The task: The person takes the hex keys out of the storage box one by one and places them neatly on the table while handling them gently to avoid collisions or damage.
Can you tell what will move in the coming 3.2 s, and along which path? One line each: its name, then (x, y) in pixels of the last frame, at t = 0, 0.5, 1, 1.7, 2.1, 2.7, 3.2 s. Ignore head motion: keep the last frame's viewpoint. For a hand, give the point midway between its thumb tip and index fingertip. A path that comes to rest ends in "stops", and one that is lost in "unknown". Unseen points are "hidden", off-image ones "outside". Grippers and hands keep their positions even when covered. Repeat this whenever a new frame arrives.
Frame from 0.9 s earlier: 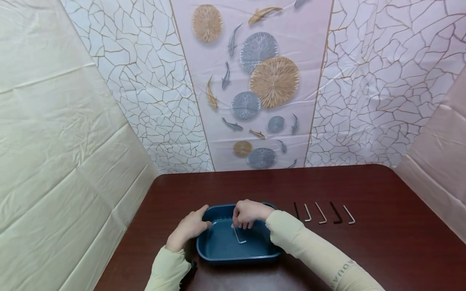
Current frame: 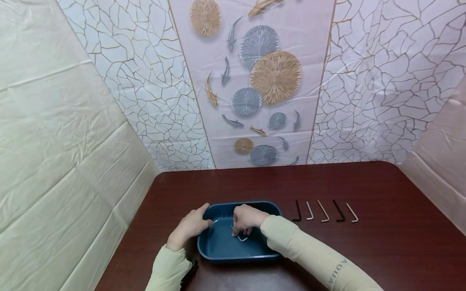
silver hex key: (239, 236) (237, 235) (238, 234) (238, 231) (240, 219) (263, 197) (319, 186)
right hand: (240, 233) (239, 234) (239, 232) (239, 230) (240, 217) (264, 194) (317, 184)

